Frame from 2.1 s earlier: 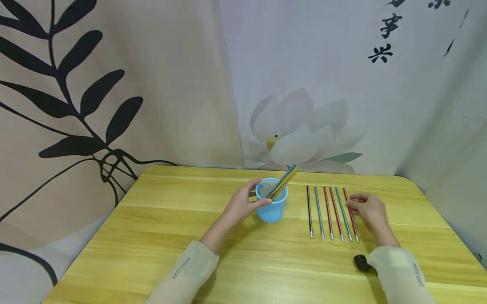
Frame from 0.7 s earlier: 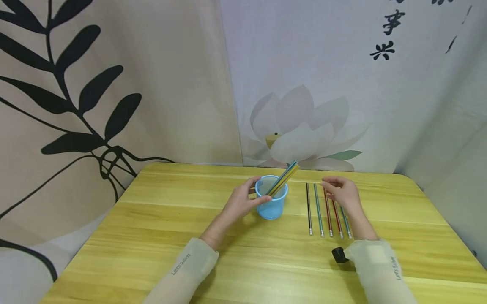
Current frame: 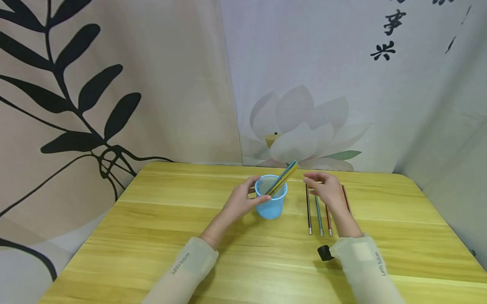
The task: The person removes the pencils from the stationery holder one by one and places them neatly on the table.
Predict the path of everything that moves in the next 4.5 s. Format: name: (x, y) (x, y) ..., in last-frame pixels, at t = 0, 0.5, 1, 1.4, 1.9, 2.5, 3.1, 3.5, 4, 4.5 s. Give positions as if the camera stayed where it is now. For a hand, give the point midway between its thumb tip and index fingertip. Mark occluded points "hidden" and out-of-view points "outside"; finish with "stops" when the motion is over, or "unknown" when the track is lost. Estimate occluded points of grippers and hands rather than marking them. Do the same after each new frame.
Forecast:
yellow pencil: (282, 181) (282, 181) (282, 181) (283, 182) (287, 180) (295, 174) (311, 166) (320, 162) (331, 160) (342, 160)
right hand: (301, 176) (290, 177) (286, 179) (285, 179) (291, 174) (302, 165) (318, 157) (327, 153) (339, 151) (348, 152)

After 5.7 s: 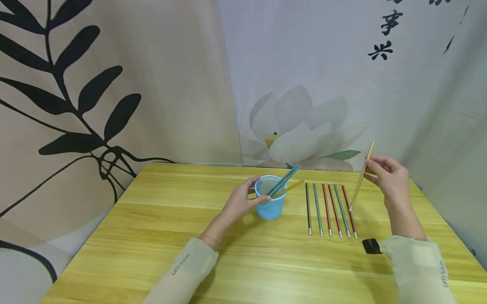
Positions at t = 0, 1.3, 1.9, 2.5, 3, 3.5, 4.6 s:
yellow pencil: (362, 176) (357, 196) (355, 204) (355, 208) (354, 210) stops
right hand: (363, 159) (356, 179) (350, 187) (351, 194) (350, 197) (348, 197) (324, 180)

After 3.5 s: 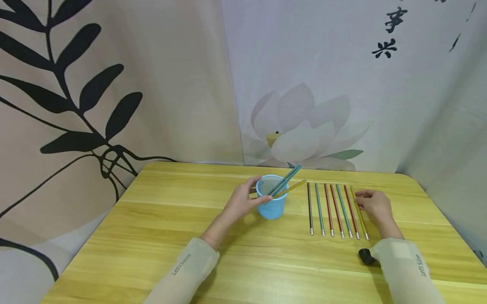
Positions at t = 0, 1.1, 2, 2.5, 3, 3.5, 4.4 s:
yellow pencil: (285, 192) (285, 192) (285, 192) (286, 191) (286, 191) (289, 188) (307, 170)
right hand: (350, 197) (326, 180) (295, 184) (287, 187) (287, 187) (289, 183) (312, 162)

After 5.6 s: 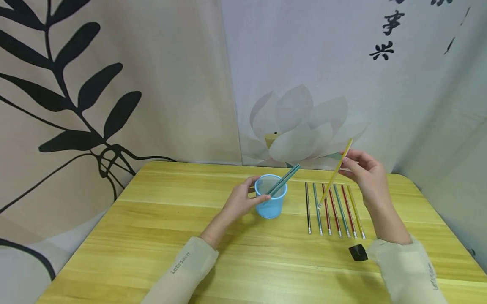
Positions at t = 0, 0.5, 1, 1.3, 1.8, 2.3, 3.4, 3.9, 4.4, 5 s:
yellow pencil: (336, 173) (350, 181) (359, 185) (364, 190) (368, 193) (371, 202) (367, 212) stops
right hand: (337, 157) (348, 160) (358, 163) (361, 167) (364, 172) (361, 179) (359, 195) (357, 197) (357, 192) (346, 183)

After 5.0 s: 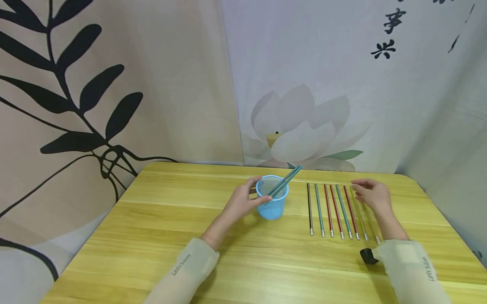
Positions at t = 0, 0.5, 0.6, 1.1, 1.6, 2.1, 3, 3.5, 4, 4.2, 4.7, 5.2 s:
teal pencil: (285, 182) (285, 182) (285, 182) (285, 182) (285, 182) (285, 182) (285, 182) (285, 182) (286, 181) (287, 181) (291, 178) (293, 175)
right hand: (347, 183) (332, 179) (329, 179) (315, 176) (305, 175) (295, 176) (286, 179) (285, 178) (287, 176) (289, 174) (292, 172) (295, 168)

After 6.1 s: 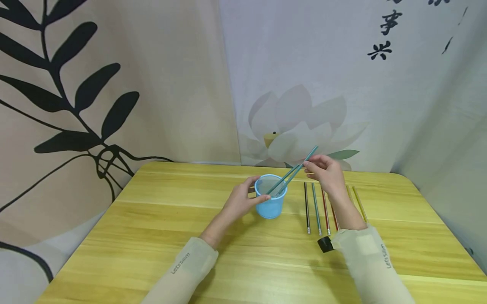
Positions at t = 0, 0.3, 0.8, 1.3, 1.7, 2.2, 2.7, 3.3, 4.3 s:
teal pencil: (297, 171) (301, 167) (308, 164) (317, 162) (323, 163) (330, 167) (336, 173) (342, 180) (359, 188)
right hand: (301, 162) (305, 159) (312, 155) (321, 152) (328, 153) (334, 157) (339, 162) (343, 167) (351, 171)

